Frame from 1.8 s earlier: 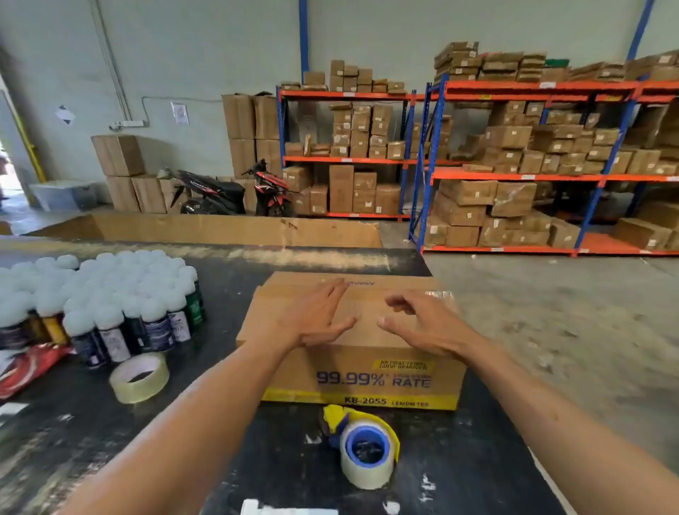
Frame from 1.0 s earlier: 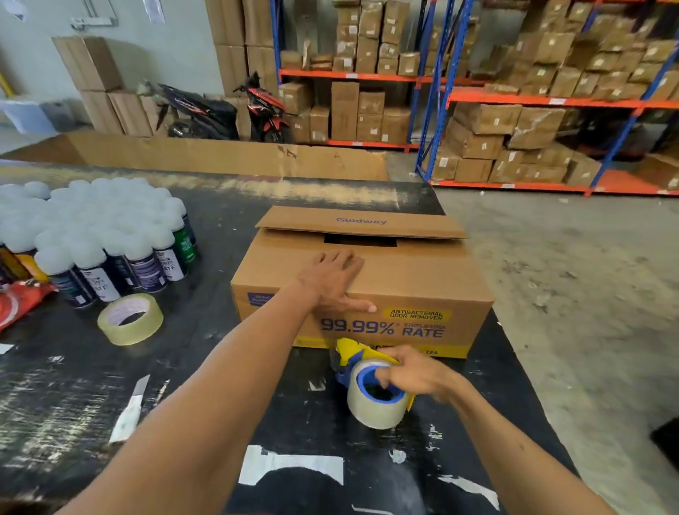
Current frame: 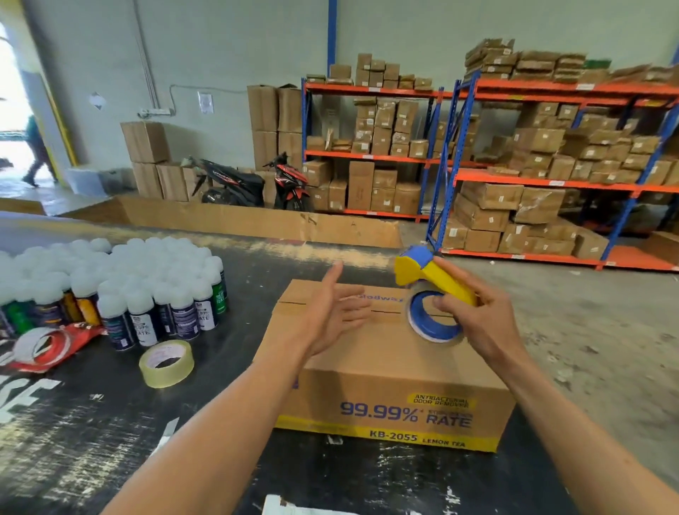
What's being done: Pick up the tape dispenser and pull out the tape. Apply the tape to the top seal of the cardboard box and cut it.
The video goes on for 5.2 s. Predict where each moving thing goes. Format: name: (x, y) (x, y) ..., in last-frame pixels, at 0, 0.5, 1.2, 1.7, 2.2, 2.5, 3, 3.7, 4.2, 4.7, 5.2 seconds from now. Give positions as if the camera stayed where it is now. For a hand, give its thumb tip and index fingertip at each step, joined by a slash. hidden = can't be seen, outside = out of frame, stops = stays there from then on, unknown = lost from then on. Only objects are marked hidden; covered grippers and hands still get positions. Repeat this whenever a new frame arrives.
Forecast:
yellow and blue tape dispenser: (433, 295) (400, 299) (374, 280) (358, 295) (357, 296) (355, 296) (349, 295) (377, 294) (427, 304) (429, 303) (479, 305)
left hand: (345, 265)/(366, 293) (358, 266)/(360, 270) (281, 266)/(277, 254) (279, 296)/(272, 289) (277, 308)/(267, 310) (267, 326)/(263, 322) (298, 307)/(283, 295) (297, 304)/(290, 292) (328, 312)/(308, 292) (402, 342)/(384, 313) (401, 344)/(387, 314)
right hand: (434, 299)/(439, 256) (406, 315)/(399, 273) (380, 286)/(374, 258) (350, 298)/(340, 281) (346, 299)/(333, 284) (344, 302)/(330, 287) (340, 300)/(328, 286) (371, 294)/(358, 287) (414, 305)/(396, 299) (414, 304)/(396, 297) (465, 308)/(446, 298)

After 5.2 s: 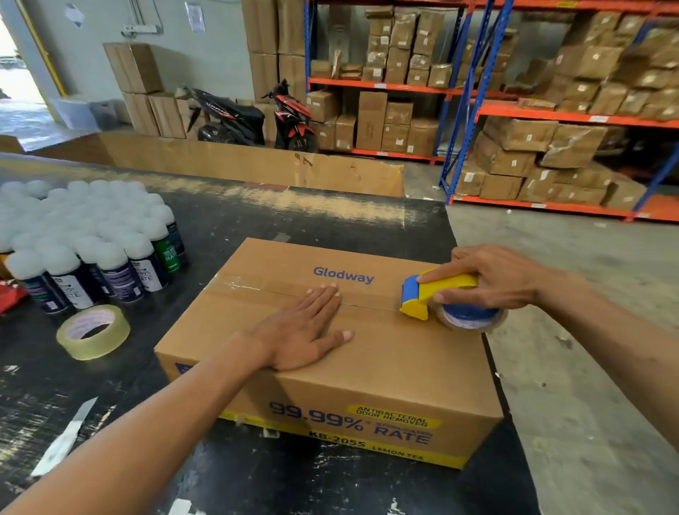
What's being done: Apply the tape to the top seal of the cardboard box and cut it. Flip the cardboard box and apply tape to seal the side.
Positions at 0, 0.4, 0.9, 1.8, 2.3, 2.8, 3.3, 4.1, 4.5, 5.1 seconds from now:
yellow and blue tape dispenser: (450, 298) (452, 299) (469, 302) (554, 325) (537, 329) (525, 338) (521, 334) (406, 346) (398, 400) (360, 392)
Glodway cardboard box: (339, 348) (339, 348) (339, 348) (339, 348) (339, 348) (335, 337) (326, 328) (335, 341) (330, 346) (330, 346)
left hand: (350, 334)/(343, 290) (415, 342)/(388, 283) (412, 341)/(388, 289) (502, 385)/(455, 303) (503, 389)/(470, 308) (490, 389)/(477, 311) (452, 335)/(416, 301) (366, 394)/(370, 333) (343, 361)/(354, 307) (294, 325)/(318, 326)
right hand: (438, 293)/(417, 276) (444, 299)/(419, 274) (460, 299)/(433, 279) (551, 322)/(520, 292) (524, 339)/(499, 310) (519, 353)/(490, 325) (496, 337)/(483, 300) (382, 330)/(389, 288) (379, 389)/(387, 330) (355, 422)/(365, 343)

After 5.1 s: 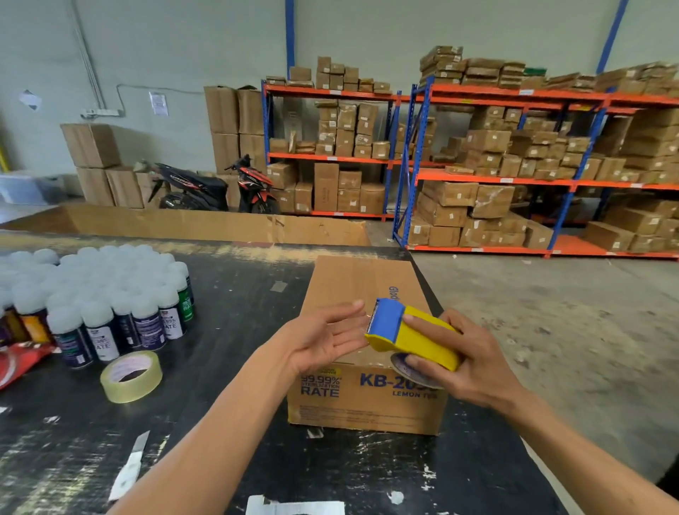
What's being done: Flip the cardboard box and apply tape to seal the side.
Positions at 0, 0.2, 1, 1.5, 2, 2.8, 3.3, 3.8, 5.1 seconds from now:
yellow and blue tape dispenser: (412, 340) (403, 334) (375, 355) (371, 360) (370, 359) (424, 360) (427, 361) (427, 360) (512, 370)
left hand: (363, 309)/(370, 315) (355, 322)/(359, 312) (288, 348)/(280, 327) (291, 353)/(277, 333) (312, 355)/(321, 322) (325, 367)/(328, 335) (356, 367)/(365, 325) (374, 362)/(382, 332) (416, 376)/(420, 339)
right hand: (412, 356)/(408, 312) (401, 349)/(396, 305) (374, 372)/(352, 340) (369, 374)/(348, 344) (368, 374)/(347, 343) (427, 384)/(403, 352) (432, 382)/(405, 353) (433, 378)/(403, 351) (526, 395)/(494, 360)

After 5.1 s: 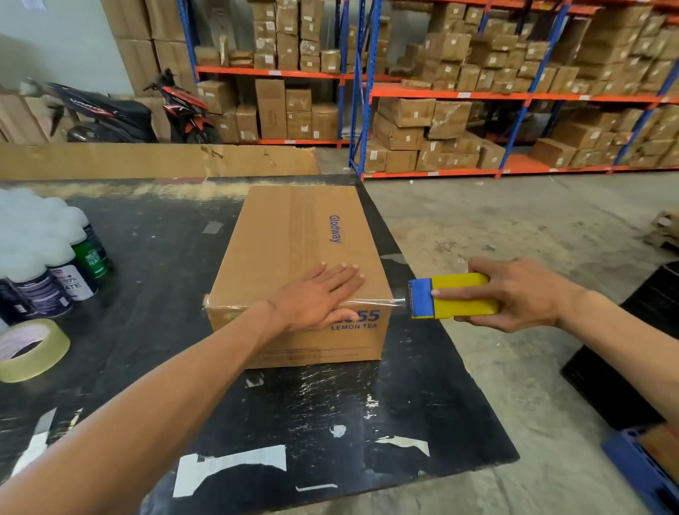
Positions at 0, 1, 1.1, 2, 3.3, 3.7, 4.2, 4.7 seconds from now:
yellow and blue tape dispenser: (453, 297) (435, 276) (426, 262) (383, 251) (374, 242) (356, 252) (350, 261) (344, 263)
Glodway cardboard box: (300, 274) (296, 271) (293, 273) (284, 277) (303, 267) (294, 268) (289, 273) (289, 273)
left hand: (356, 314)/(361, 273) (383, 302)/(380, 263) (375, 307)/(373, 261) (320, 312)/(294, 246) (290, 306)/(299, 260) (316, 300)/(318, 264) (301, 305)/(307, 267) (276, 257)/(285, 246)
right hand: (465, 322)/(435, 290) (438, 302)/(426, 279) (427, 286)/(415, 262) (373, 255)/(369, 223) (362, 229)/(370, 206) (341, 241)/(348, 217) (337, 254)/(340, 227) (338, 268)/(334, 229)

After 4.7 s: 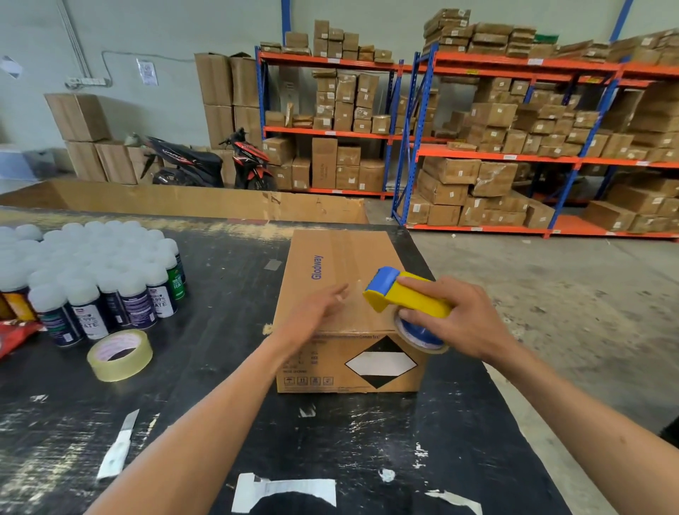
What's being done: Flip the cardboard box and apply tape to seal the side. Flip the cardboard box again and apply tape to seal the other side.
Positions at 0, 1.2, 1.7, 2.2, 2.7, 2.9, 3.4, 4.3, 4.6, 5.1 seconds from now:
yellow and blue tape dispenser: (410, 306) (381, 313) (381, 316) (378, 321) (402, 311) (394, 311) (375, 309) (386, 293) (390, 290) (392, 300)
left hand: (345, 295)/(351, 286) (341, 298)/(345, 297) (329, 301)/(339, 300) (331, 299)/(334, 308) (293, 285)/(304, 292) (308, 290)/(304, 298) (307, 320)/(312, 288) (332, 275)/(356, 312) (321, 300)/(331, 288) (309, 300)/(315, 279)
right hand: (404, 309)/(403, 275) (382, 334)/(375, 290) (384, 339)/(376, 293) (381, 343)/(371, 299) (403, 336)/(388, 295) (395, 334)/(379, 294) (380, 334)/(361, 293) (388, 314)/(375, 273) (392, 313)/(378, 270) (393, 324)/(375, 285)

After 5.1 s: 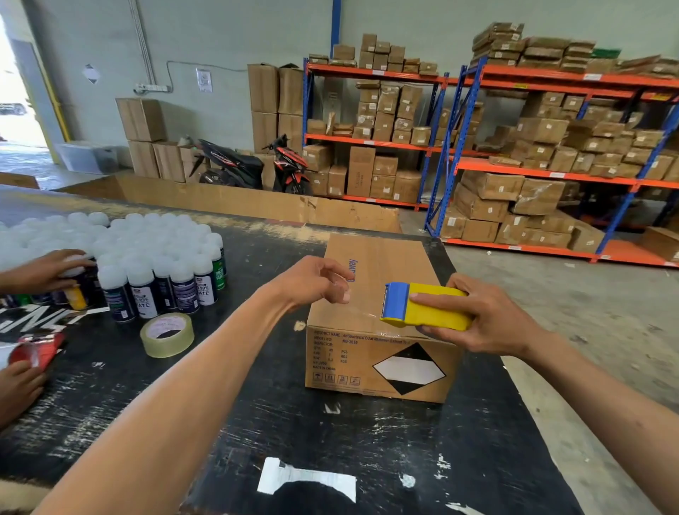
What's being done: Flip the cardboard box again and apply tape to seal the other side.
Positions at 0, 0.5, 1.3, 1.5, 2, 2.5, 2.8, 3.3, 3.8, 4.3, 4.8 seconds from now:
yellow and blue tape dispenser: (426, 307) (392, 323) (364, 323) (363, 324) (386, 327) (434, 334) (435, 333) (491, 344) (494, 346) (495, 353) (476, 351)
left hand: (345, 299)/(352, 280) (320, 316)/(317, 313) (306, 304)/(304, 291) (334, 300)/(331, 297) (329, 305)/(324, 294) (354, 306)/(346, 290) (383, 341)/(397, 316) (377, 339)/(392, 313) (420, 343)/(427, 312) (409, 343)/(417, 315) (435, 329)/(435, 310)
right hand: (427, 330)/(411, 290) (391, 341)/(374, 307) (361, 338)/(346, 312) (361, 339)/(347, 311) (384, 345)/(365, 317) (437, 352)/(413, 324) (438, 353)/(415, 326) (502, 370)/(474, 337) (507, 367)/(478, 334) (508, 377)/(483, 342) (486, 375)/(465, 350)

